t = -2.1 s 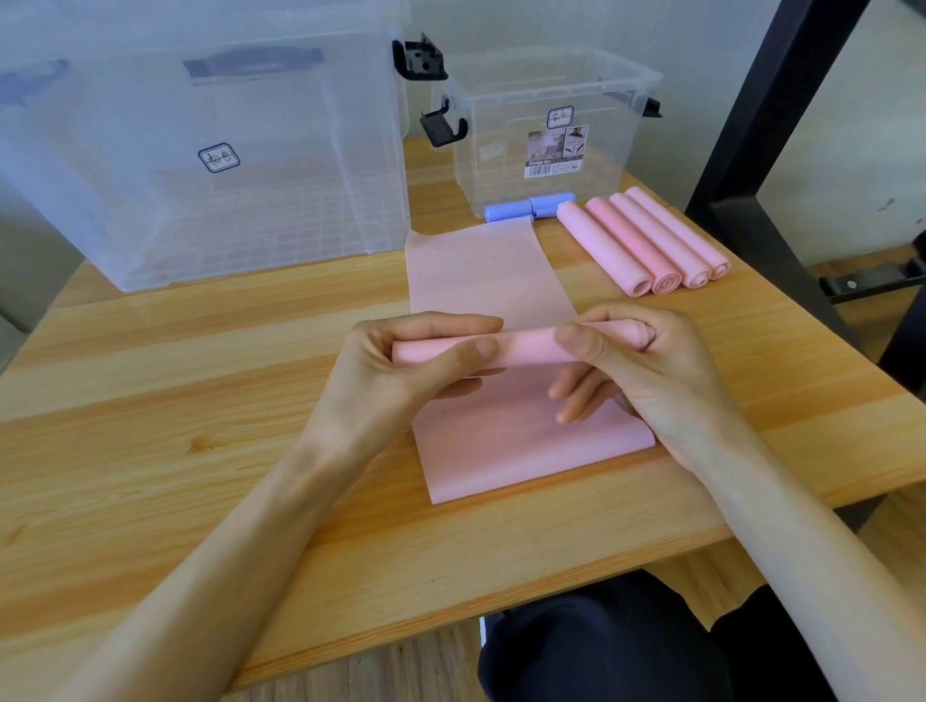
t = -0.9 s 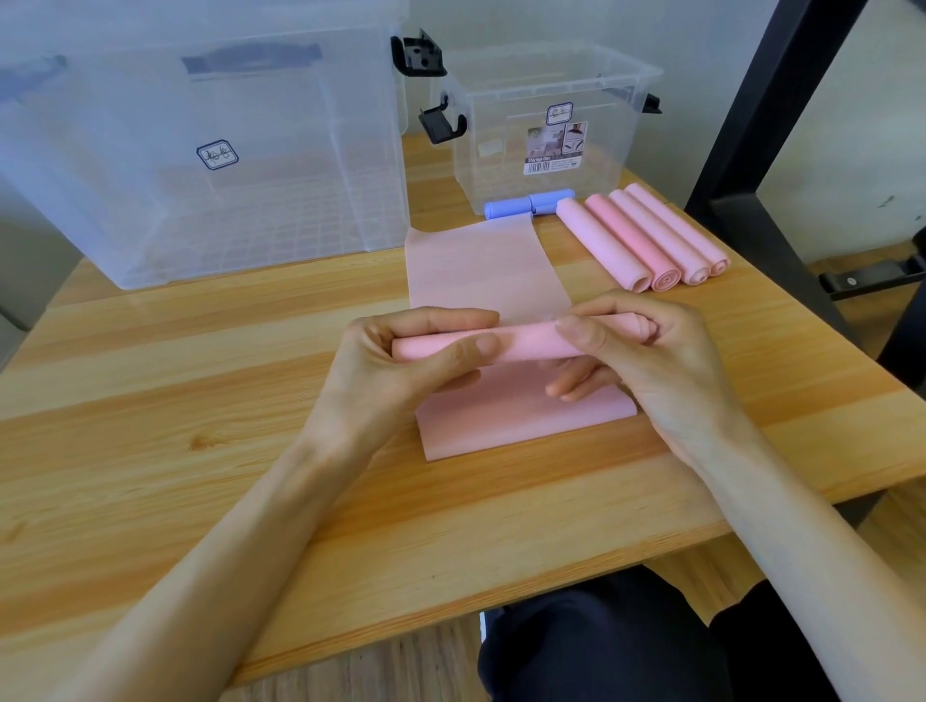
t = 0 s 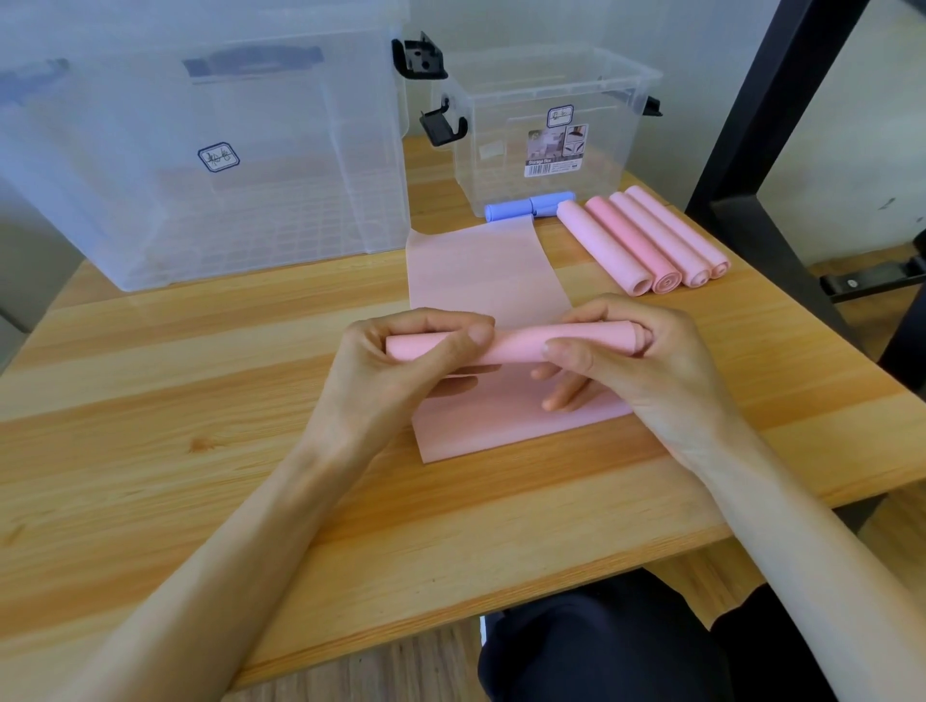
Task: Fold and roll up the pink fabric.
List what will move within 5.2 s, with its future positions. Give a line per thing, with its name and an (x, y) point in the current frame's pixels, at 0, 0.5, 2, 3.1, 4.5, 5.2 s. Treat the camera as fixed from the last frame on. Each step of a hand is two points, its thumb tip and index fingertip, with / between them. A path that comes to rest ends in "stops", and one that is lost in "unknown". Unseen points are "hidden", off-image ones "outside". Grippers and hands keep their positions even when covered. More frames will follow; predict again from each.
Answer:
left hand: (486, 332)/(490, 327) (501, 356)/(494, 326) (504, 359)/(500, 324) (491, 342)/(492, 333) (502, 357)/(500, 332) (487, 333)/(488, 334)
right hand: (547, 348)/(544, 336) (557, 334)/(546, 331) (568, 321)/(551, 334) (541, 363)/(532, 325) (561, 328)/(544, 338) (544, 365)/(534, 333)

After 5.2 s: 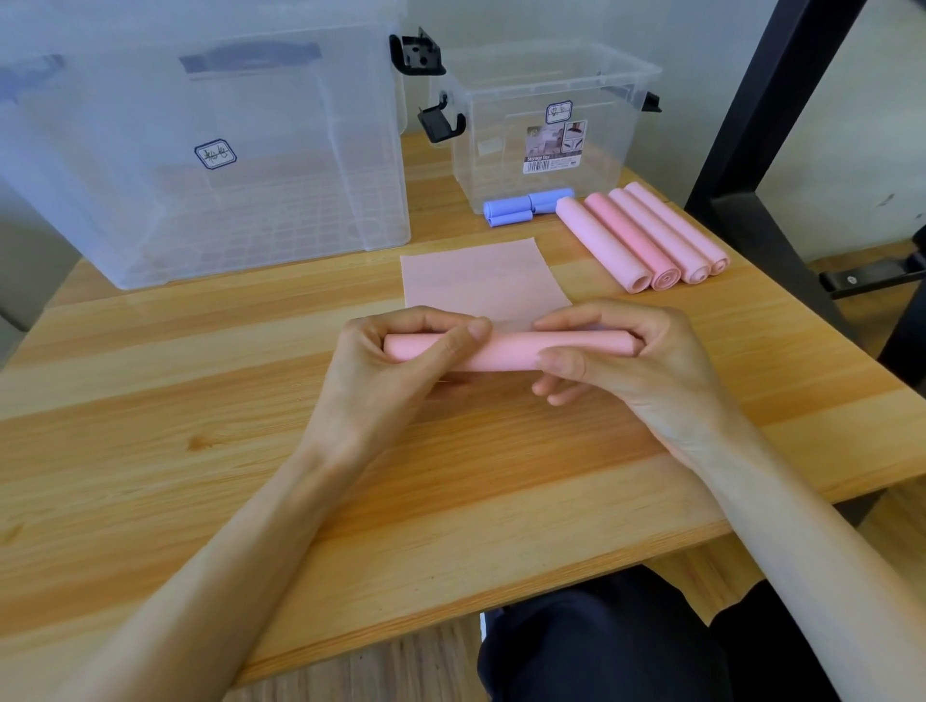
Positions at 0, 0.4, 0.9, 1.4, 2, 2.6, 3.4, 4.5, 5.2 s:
left hand: (486, 330)/(487, 331) (482, 331)/(487, 333) (484, 334)/(491, 332) (485, 333)/(490, 329) (493, 337)/(492, 323) (505, 360)/(500, 328) (497, 352)/(496, 330) (493, 340)/(492, 325) (497, 348)/(496, 329)
right hand: (542, 362)/(533, 330) (542, 359)/(532, 329) (542, 358)/(534, 331) (548, 354)/(540, 325) (553, 337)/(541, 323) (566, 321)/(549, 317) (553, 338)/(543, 323) stops

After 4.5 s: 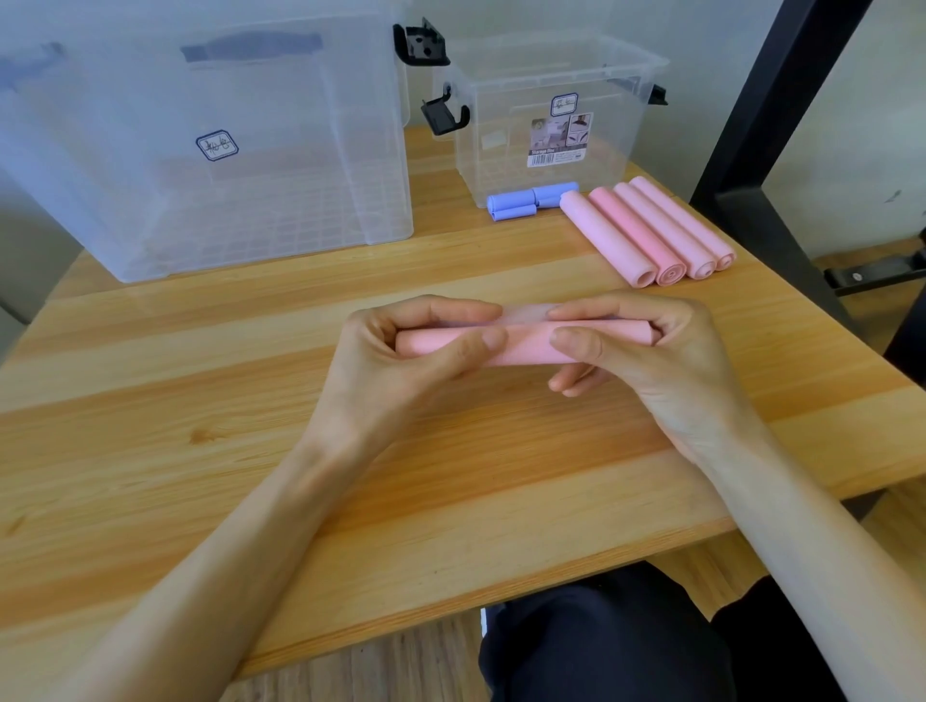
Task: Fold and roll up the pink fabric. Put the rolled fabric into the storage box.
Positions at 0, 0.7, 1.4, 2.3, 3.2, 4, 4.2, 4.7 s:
light pink fabric roll: (525, 343) (526, 345) (523, 343) (535, 356) (597, 327) (576, 252) (578, 255) (568, 242)
left hand: (500, 334)/(499, 319) (504, 342)/(503, 323) (495, 334)/(495, 306) (508, 367)/(508, 354) (606, 328)/(586, 311) (572, 252)/(571, 244) (571, 253)/(565, 248) (553, 252)/(526, 234)
right hand: (559, 337)/(550, 314) (564, 339)/(550, 316) (555, 342)/(545, 314) (552, 341)/(569, 290) (604, 312)/(585, 293) (562, 231)/(570, 208) (569, 228)/(573, 217) (585, 228)/(577, 243)

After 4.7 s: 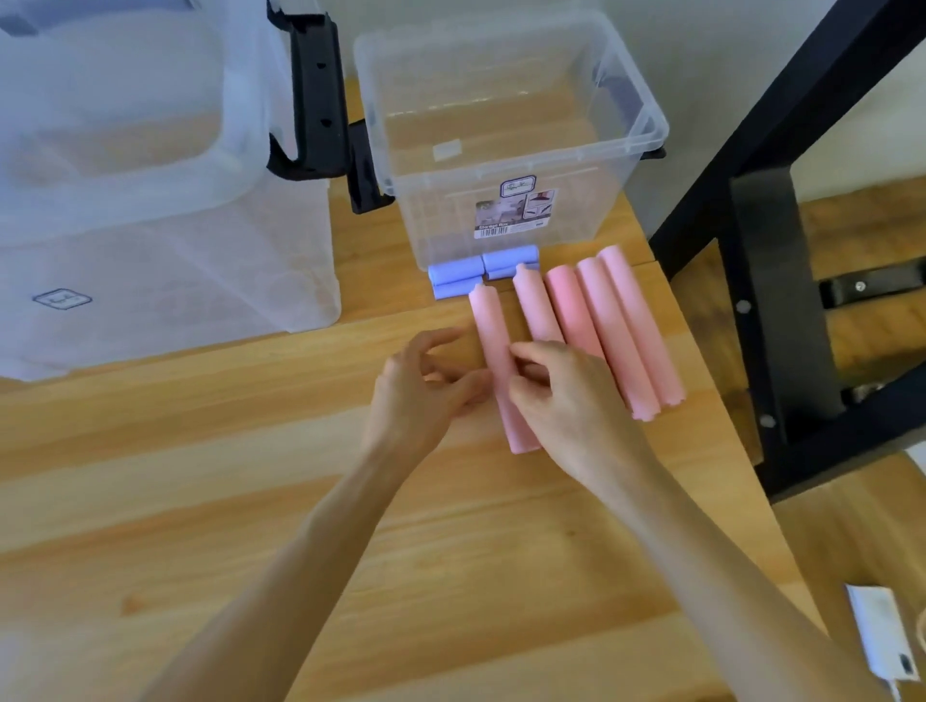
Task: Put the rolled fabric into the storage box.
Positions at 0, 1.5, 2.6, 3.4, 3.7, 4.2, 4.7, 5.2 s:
light pink fabric roll: (503, 369) (473, 387) (416, 301) (24, 63) (134, 186) (177, 210) (182, 217) (218, 230)
light pink fabric roll: (544, 330) (535, 341) (532, 274) (97, 47) (214, 184) (282, 205) (300, 203) (296, 192)
left hand: (487, 378)/(462, 336) (485, 372)/(469, 375) (455, 255)/(455, 256) outside/(34, 19) (132, 157)/(134, 169) (196, 204)/(176, 191) (202, 213)/(173, 206) (232, 217)/(220, 210)
right hand: (520, 372)/(512, 374) (545, 343)/(544, 345) (505, 235)/(524, 285) (63, 16)/(94, 56) (197, 166)/(218, 186) (262, 190)/(275, 182) (282, 199)/(282, 169) (265, 198)/(276, 207)

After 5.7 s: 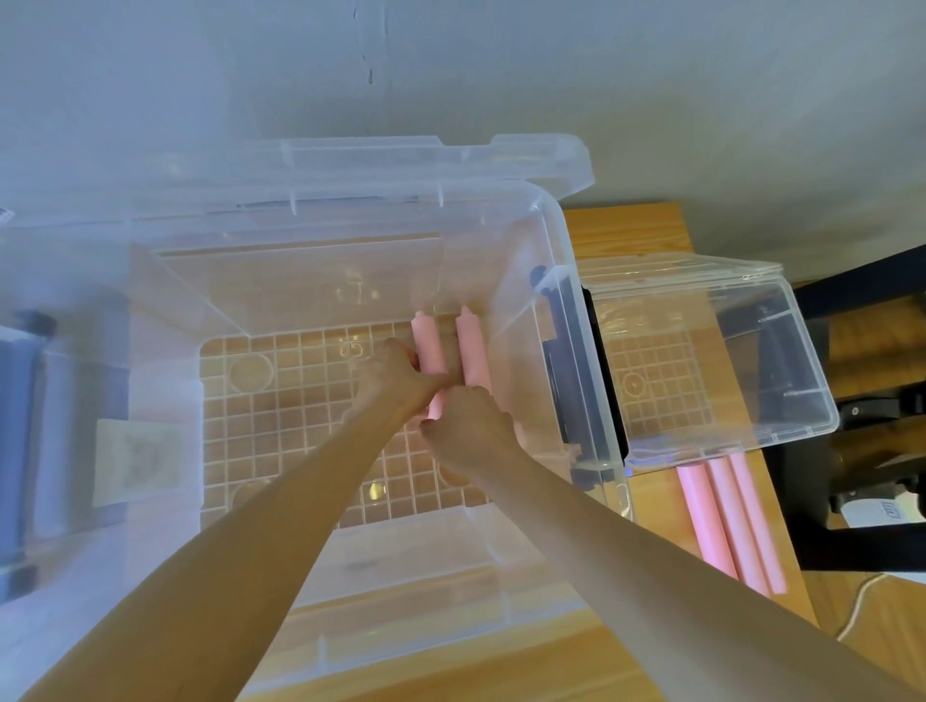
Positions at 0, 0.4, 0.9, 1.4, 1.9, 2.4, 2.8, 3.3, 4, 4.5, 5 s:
light pink fabric roll: (433, 369) (450, 374) stops
darker pink fabric roll: (708, 525) (708, 525) (708, 525) (708, 525) (708, 525) (708, 525) (708, 525) (710, 535) (712, 579) (690, 591) (660, 596)
light pink fabric roll: (738, 525) (738, 525) (738, 525) (738, 525) (738, 525) (738, 525) (738, 525) (738, 525) (746, 535) (714, 537) (693, 548)
left hand: (448, 378)/(425, 373) (452, 363)/(439, 373) (463, 350)/(441, 344) (456, 370)/(438, 362) (449, 380)/(438, 369) (627, 399)/(636, 356) (867, 603)/(887, 587) (721, 532)/(700, 520) (741, 588)/(710, 552) (711, 605)/(693, 578) (678, 613)/(666, 585)
right hand: (433, 414)/(434, 409) (444, 451)/(438, 436) (460, 466)/(451, 451) (470, 469)/(458, 468) (464, 486)/(471, 499) (709, 592)/(687, 586) (777, 594)/(757, 589) (798, 580)/(774, 567) (775, 570)/(755, 549) (719, 552)/(728, 523) (703, 562)/(703, 538)

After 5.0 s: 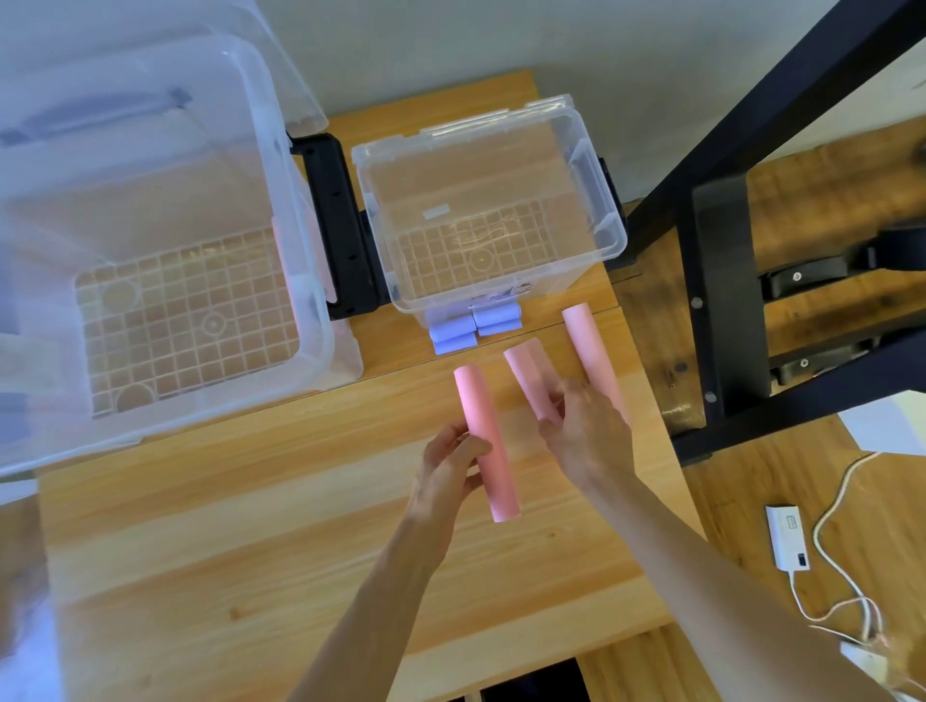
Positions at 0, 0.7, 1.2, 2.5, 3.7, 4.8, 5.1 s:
darker pink fabric roll: (486, 443) (476, 471) (412, 421) (203, 315) (251, 292) (227, 286) (236, 288)
light pink fabric roll: (543, 405) (501, 456) (456, 387) (264, 282) (254, 269) stops
left hand: (486, 450)/(495, 434) (474, 475)/(490, 451) (423, 435)/(422, 377) (207, 316)/(198, 301) (251, 297)/(233, 278) (237, 279)/(215, 268) (228, 276)/(204, 266)
right hand: (547, 415)/(552, 396) (505, 464)/(500, 449) (465, 389)/(477, 330) (266, 266)/(262, 266) (250, 303)/(254, 309) (237, 305)/(243, 304) (228, 308)/(239, 302)

